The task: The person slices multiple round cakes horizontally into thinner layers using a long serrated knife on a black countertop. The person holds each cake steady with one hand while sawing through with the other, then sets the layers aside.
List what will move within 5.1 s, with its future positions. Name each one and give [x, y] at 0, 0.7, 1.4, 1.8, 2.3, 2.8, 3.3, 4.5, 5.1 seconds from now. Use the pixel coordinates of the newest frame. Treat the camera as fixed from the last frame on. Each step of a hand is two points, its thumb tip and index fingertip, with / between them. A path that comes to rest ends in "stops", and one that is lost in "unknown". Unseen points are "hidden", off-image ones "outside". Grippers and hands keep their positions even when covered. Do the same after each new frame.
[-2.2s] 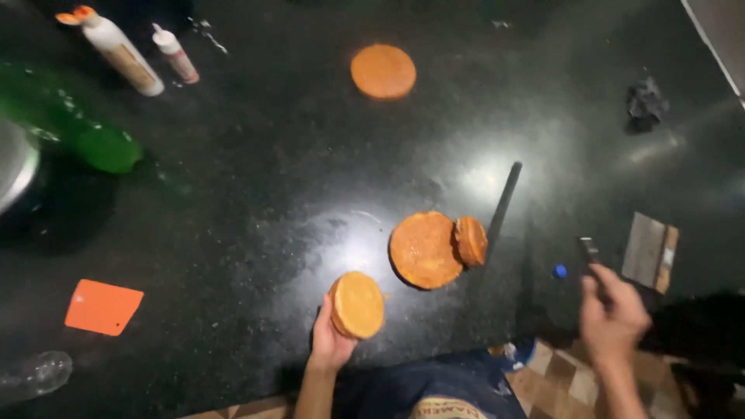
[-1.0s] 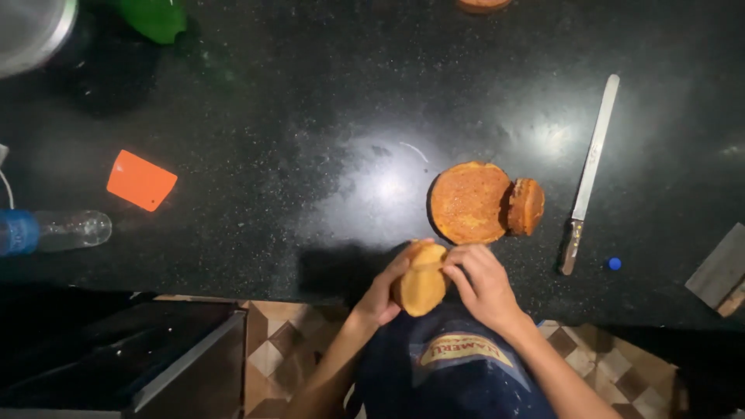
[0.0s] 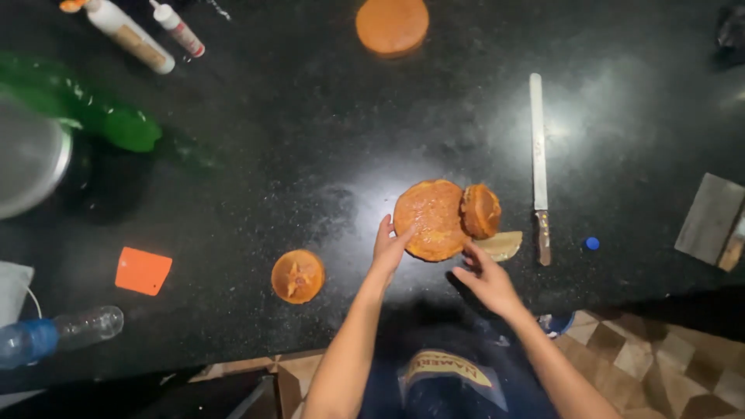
small round cake: [481, 211] [481, 211] [481, 211] [481, 211] [469, 219] [438, 255] [445, 251] [427, 185] [427, 185]
large round cake with yellow center spot: [432, 219] [397, 277] [398, 288] [394, 282] [312, 209] [318, 209] stops
large smooth round cake: [392, 24] [392, 24] [392, 24] [392, 24] [392, 24] [392, 24] [392, 24] [392, 24] [369, 40]
large brown parchment liner: [432, 219] [402, 279] [400, 291] [423, 296] [465, 292] stops
dark red parchment liner: hidden hidden hidden hidden hidden [436, 256] [455, 262] [430, 286] [430, 286]
left hand: [411, 227]/[385, 216] [392, 281]/[378, 252] [383, 280]/[376, 260] [352, 263]/[359, 261] [307, 210]/[291, 200] [413, 257]/[402, 233] [434, 262]/[431, 258] [402, 229]/[402, 213] [370, 202]/[376, 196]
right hand: [461, 268]/[472, 243] [411, 274]/[406, 257] [403, 295]/[385, 283] [442, 307]/[441, 300] [476, 246]/[496, 208] [458, 239]/[437, 230] [475, 234]/[443, 239] [422, 97]/[438, 68] [389, 16]/[394, 16]

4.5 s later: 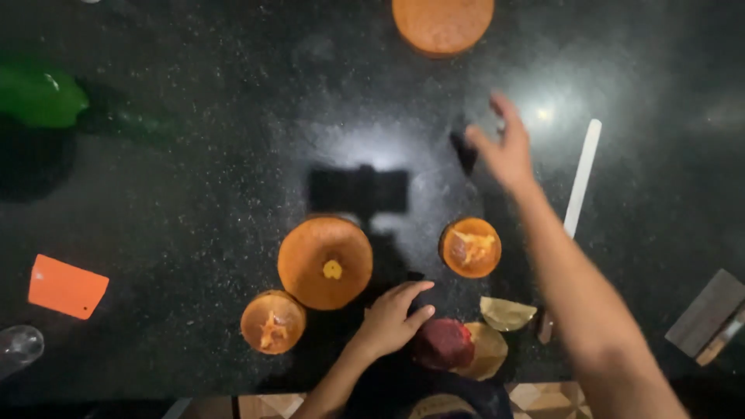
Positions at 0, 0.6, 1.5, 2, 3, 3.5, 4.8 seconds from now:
long serrated knife: [575, 215] [575, 215] [575, 215] [575, 215] [575, 215] [575, 251] [506, 342]
small round cake: [470, 247] [470, 247] [470, 247] [470, 247] [498, 243] [501, 293] [510, 315]
large smooth round cake: [442, 17] [401, 39] [419, 194] [407, 140] stops
small tan parchment liner: [506, 313] [506, 313] [506, 313] [465, 316] hidden hidden hidden
large brown parchment liner: [487, 351] [487, 351] [487, 351] [463, 337] hidden hidden hidden
dark red parchment liner: [443, 345] [443, 345] [443, 345] [429, 330] hidden hidden hidden
left hand: [431, 308]/[430, 282] [389, 256]/[395, 245] [383, 277]/[391, 239] [399, 375]/[393, 350] [514, 289]/[492, 228] [511, 336]/[522, 272] [520, 335]/[519, 296]
right hand: [469, 131]/[495, 94] [441, 12]/[444, 9] [467, 247]/[478, 219] [436, 367]/[461, 316] [596, 346]/[613, 330] [564, 323]/[575, 300] [496, 407]/[504, 371]

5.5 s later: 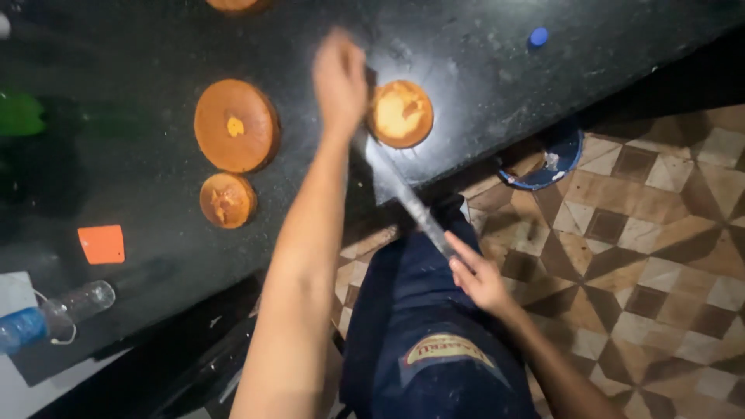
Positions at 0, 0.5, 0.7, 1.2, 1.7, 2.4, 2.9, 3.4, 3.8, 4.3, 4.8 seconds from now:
long serrated knife: [407, 198] [467, 141] [450, 141] [446, 132] [441, 168] [418, 195] [418, 220] [464, 155] [443, 141] [429, 154] [420, 172]
small round cake: [400, 114] [400, 114] [405, 116] [407, 124] stops
left hand: [364, 58]/[349, 42] [360, 78]/[352, 61] [391, 93]/[381, 66] [418, 116]/[400, 87] [415, 115]/[399, 88] [410, 112]/[396, 85] [428, 144]/[405, 93] [424, 66]/[410, 40] [417, 125]/[402, 93] [414, 124]/[400, 92] [409, 120]/[395, 90]
right hand: [454, 261]/[451, 232] [481, 206]/[488, 176] [469, 202]/[474, 173] [460, 196]/[466, 166] [458, 232]/[463, 202] [433, 240]/[436, 209] [462, 274]/[457, 245] [480, 222]/[485, 193] [463, 205]/[467, 176] [451, 205]/[453, 176] [440, 211]/[439, 182]

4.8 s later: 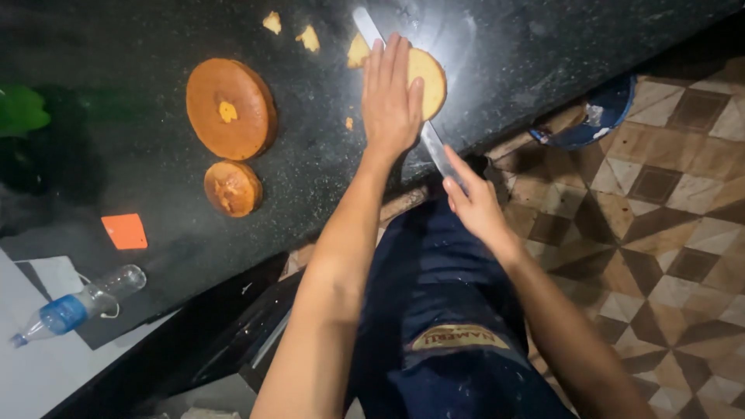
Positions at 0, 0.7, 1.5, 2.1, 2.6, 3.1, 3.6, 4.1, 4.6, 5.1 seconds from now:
long serrated knife: [428, 135] [400, 185] [503, 165] [460, 106] [474, 100] [428, 145] [420, 178] [409, 151] [413, 147] [475, 124]
thin yellow cake layer: hidden hidden [338, 143] [346, 137] [356, 139] [363, 141] [366, 133] [369, 133] [361, 143] [354, 150]
left hand: [418, 79]/[402, 40] [420, 81]/[391, 44] [360, 185]/[347, 162] [373, 174]/[341, 146] [379, 174]/[338, 149] [383, 176]/[339, 152] [385, 174]/[335, 152] [385, 173]/[333, 152] [380, 176]/[332, 156] [372, 176]/[331, 154]
right hand: [448, 185]/[449, 151] [448, 230]/[439, 201] [532, 244]/[537, 209] [488, 191]/[494, 152] [494, 176]/[501, 138] [475, 215]/[473, 180] [469, 232]/[465, 201] [461, 211]/[457, 179] [454, 203]/[451, 170] [499, 191]/[505, 157]

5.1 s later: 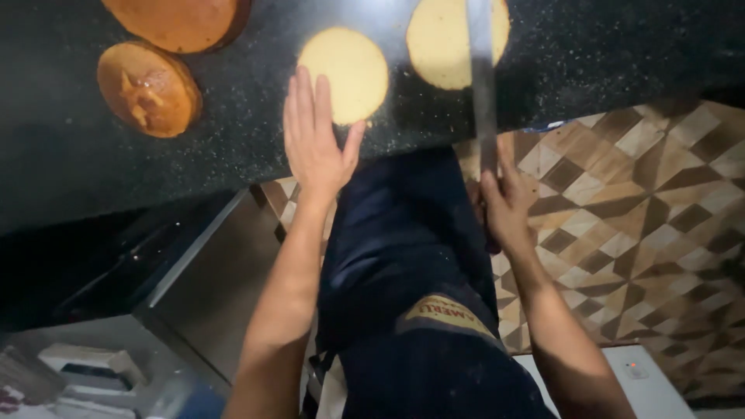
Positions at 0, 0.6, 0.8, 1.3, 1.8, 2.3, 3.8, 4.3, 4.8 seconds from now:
long serrated knife: [484, 93] [451, 110] [458, 104] [466, 102] [419, 145] [416, 158] outside outside outside
thin yellow cake layer: [342, 76] [337, 79] [337, 76] [334, 87] [332, 93] [334, 117] [448, 58] stops
brown-rimmed top cake layer: hidden hidden hidden hidden hidden hidden outside outside [466, 24]
left hand: [360, 119]/[319, 75] [360, 119]/[319, 76] [357, 118]/[316, 74] [356, 127]/[316, 84] [354, 130]/[313, 89] [322, 115]/[301, 106] outside outside [464, 9]/outside
right hand: [486, 174]/[500, 139] [475, 215]/[483, 184] [483, 201]/[491, 169] [487, 202]/[494, 171] [477, 221]/[477, 191] [476, 224]/[472, 194] [565, 33]/outside [580, 13]/outside [564, 11]/outside

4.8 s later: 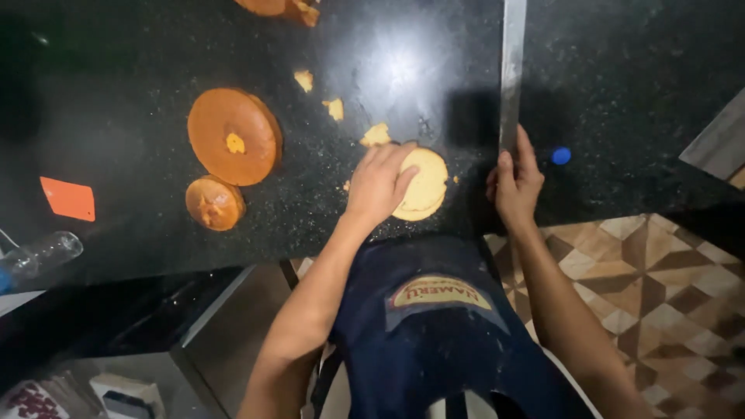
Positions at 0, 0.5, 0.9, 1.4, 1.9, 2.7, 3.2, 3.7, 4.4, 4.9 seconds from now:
long serrated knife: [511, 87] [502, 72] [522, 57] [558, 88] [534, 77] [473, 142] [470, 156] [453, 190] [426, 194] [412, 200]
small round cake with star-shaped crack: [214, 203] [214, 203] [214, 203] [214, 203] [218, 217] [443, 145] [451, 141] [446, 139] [442, 135] [433, 136]
small round cake: [419, 198] [410, 185] [441, 66] hidden hidden hidden hidden hidden hidden hidden
thin yellow cake layer: [418, 193] [411, 192] [446, 63] hidden hidden hidden hidden hidden hidden hidden
brown-rimmed top cake layer: [417, 179] [412, 200] [445, 55] hidden hidden hidden hidden hidden hidden hidden
left hand: [414, 170]/[408, 144] [415, 196]/[394, 160] [431, 52]/[419, 11] [224, 17]/[208, 7] [237, 215]/[212, 210] [431, 151]/[413, 106] [458, 148]/[447, 97] [458, 148]/[445, 96] [456, 145]/[441, 92] [398, 80]/[381, 58]
right hand: [503, 155]/[516, 125] [498, 153]/[509, 124] [502, 151]/[514, 129] [532, 142]/[528, 139] [519, 134]/[515, 141] [467, 226]/[481, 196] [460, 207]/[477, 176] [445, 257]/[459, 226] [428, 246]/[439, 214] [438, 279]/[442, 246]

